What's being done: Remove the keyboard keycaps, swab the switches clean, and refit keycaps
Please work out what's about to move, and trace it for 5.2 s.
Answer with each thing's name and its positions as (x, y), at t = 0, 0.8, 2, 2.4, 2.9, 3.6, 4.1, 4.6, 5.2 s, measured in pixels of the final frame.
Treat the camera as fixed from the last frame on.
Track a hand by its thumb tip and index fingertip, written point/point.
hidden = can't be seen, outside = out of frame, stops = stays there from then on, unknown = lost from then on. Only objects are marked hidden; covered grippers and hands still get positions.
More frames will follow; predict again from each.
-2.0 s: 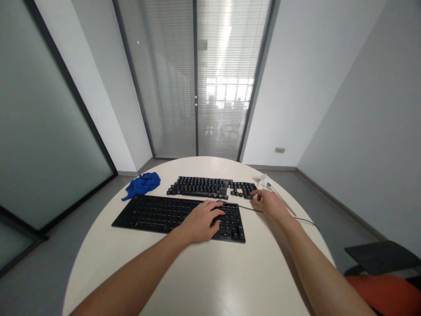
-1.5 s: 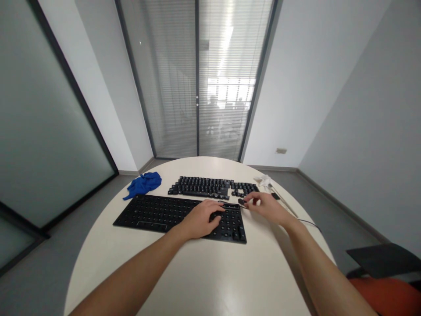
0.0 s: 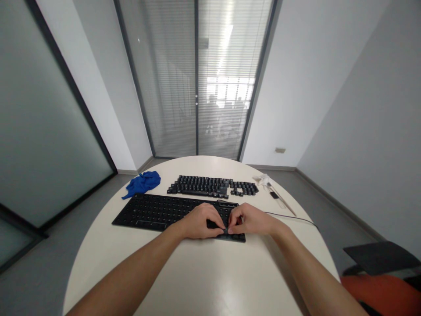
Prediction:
small black keycap: hidden hidden hidden (255, 191) (255, 192) (254, 195) (234, 221) stops
left hand: (224, 232)/(226, 232) (225, 234)/(226, 234) (224, 235)/(228, 209) (223, 231)/(228, 212) (223, 231)/(228, 213) (223, 231)/(229, 213) stops
right hand: (229, 234)/(230, 234) (230, 237)/(228, 232) (230, 234)/(225, 201) (236, 207)/(233, 198) (258, 196)/(255, 192) (252, 195)/(252, 194) (234, 224)/(234, 222) (236, 226)/(235, 226) (234, 220)/(233, 220)

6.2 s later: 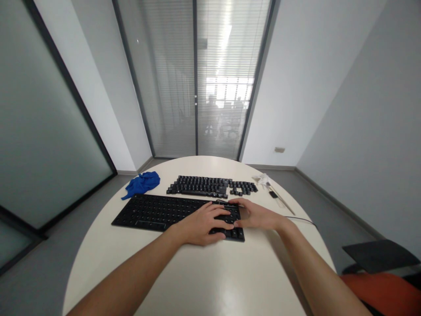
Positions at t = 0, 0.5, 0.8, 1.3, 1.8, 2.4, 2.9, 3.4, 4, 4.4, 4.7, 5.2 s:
small black keycap: hidden (249, 192) (249, 192) (249, 192) (251, 193) (227, 220) (227, 224) (229, 224) (229, 225) stops
left hand: (225, 238)/(234, 230) (226, 239)/(234, 231) (225, 239)/(234, 229) (223, 240)/(233, 225) (222, 234)/(231, 221) (215, 215)/(224, 213) (218, 216)/(222, 207) (227, 223)/(223, 202) (230, 224)/(223, 202) (228, 224)/(221, 200) (226, 222)/(221, 201) (221, 216)/(221, 202)
right hand: (235, 226)/(229, 203) (236, 225)/(228, 202) (236, 216)/(230, 202) (253, 196)/(249, 190) (252, 194)/(252, 192) (232, 224)/(230, 221) (230, 228)/(229, 224) (232, 221)/(231, 219) (231, 225)/(229, 216) (230, 225)/(227, 217) (234, 206)/(232, 205) (248, 197)/(245, 191)

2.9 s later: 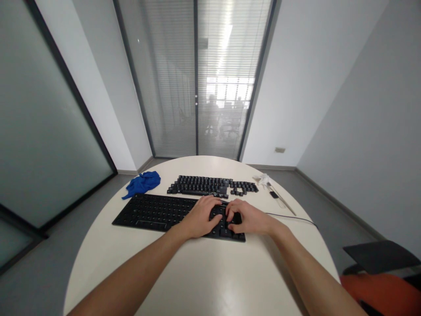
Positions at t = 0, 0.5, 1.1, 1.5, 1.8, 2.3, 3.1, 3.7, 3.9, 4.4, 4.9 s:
small black keycap: hidden hidden (246, 192) (246, 192) (246, 192) (247, 193) (234, 198) (221, 223) stops
left hand: (219, 216)/(223, 207) (228, 223)/(224, 202) (231, 224)/(224, 202) (229, 224)/(222, 200) (227, 222)/(222, 201) (222, 216)/(222, 202) (217, 216)/(222, 203) (219, 215)/(222, 202) (221, 218)/(222, 202) (221, 222)/(223, 203) (224, 224)/(223, 202)
right hand: (231, 228)/(230, 224) (233, 221)/(232, 219) (232, 225)/(230, 216) (231, 225)/(228, 217) (235, 206)/(233, 205) (249, 197)/(245, 191) (236, 199)/(235, 196) (223, 225)/(221, 222) (223, 227)/(221, 224) (225, 221)/(223, 221) (226, 224)/(221, 214)

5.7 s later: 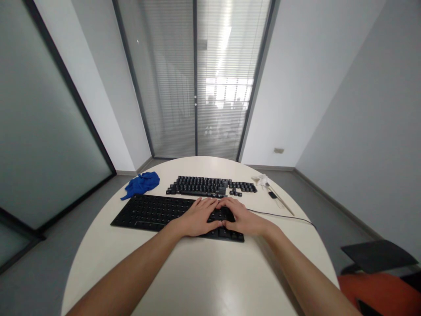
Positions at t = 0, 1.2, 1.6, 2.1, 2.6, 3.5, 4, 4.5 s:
long black keycap: (254, 189) (255, 189) (259, 190) (238, 201) (237, 214) (236, 218) stops
right hand: (226, 224)/(218, 210) (257, 196)/(255, 189) (256, 191)/(257, 189) (235, 202)/(237, 204) (233, 211)/(240, 213) (230, 215)/(239, 215) stops

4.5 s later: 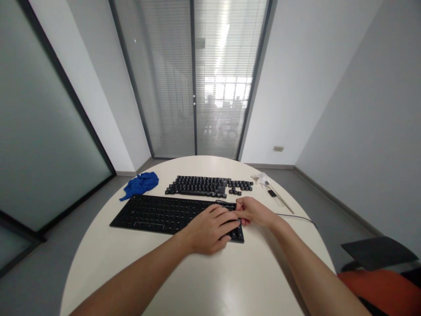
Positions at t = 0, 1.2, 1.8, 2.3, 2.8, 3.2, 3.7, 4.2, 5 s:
small black keycap: hidden (251, 188) (251, 188) (251, 188) (251, 188) (251, 188) (251, 189) (241, 193) (226, 215)
left hand: (232, 239)/(241, 225) (230, 243)/(243, 227) (230, 242)/(241, 225) (231, 242)/(240, 229) (230, 243)/(241, 226) (230, 243)/(240, 224) (230, 242)/(239, 220) (219, 214)/(223, 205) (223, 218)/(227, 215)
right hand: (228, 214)/(239, 214) (234, 212)/(235, 204) (235, 212)/(234, 206) (234, 214)/(234, 206) (238, 206)/(237, 205) (254, 192)/(252, 185) (253, 192)/(252, 187) (243, 195)/(242, 195) (227, 216)/(229, 224)

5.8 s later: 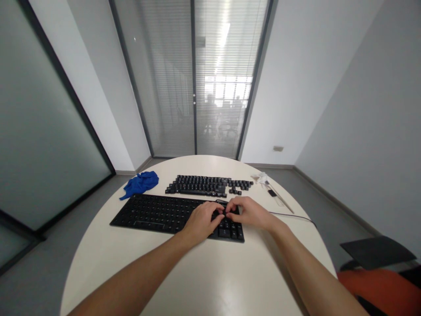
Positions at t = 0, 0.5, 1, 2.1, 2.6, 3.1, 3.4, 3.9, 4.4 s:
small black keycap: (226, 212) (232, 219) stops
small black keycap: hidden hidden (247, 188) (247, 188) (247, 188) (247, 188) (248, 188) (248, 189) (235, 195)
left hand: (221, 215)/(224, 211) (220, 216)/(224, 210) (221, 218)/(226, 215) (229, 235)/(234, 222) (229, 240)/(234, 223) (230, 241)/(233, 225) (228, 240)/(233, 221) (228, 240)/(233, 219) (217, 211)/(220, 204)
right hand: (230, 215)/(227, 215) (239, 220)/(233, 220) (239, 221)/(234, 222) (235, 216)/(228, 203) (234, 219)/(228, 202) (234, 220)/(226, 202) (244, 193)/(242, 189) (250, 191)/(248, 187) (238, 197)/(237, 196)

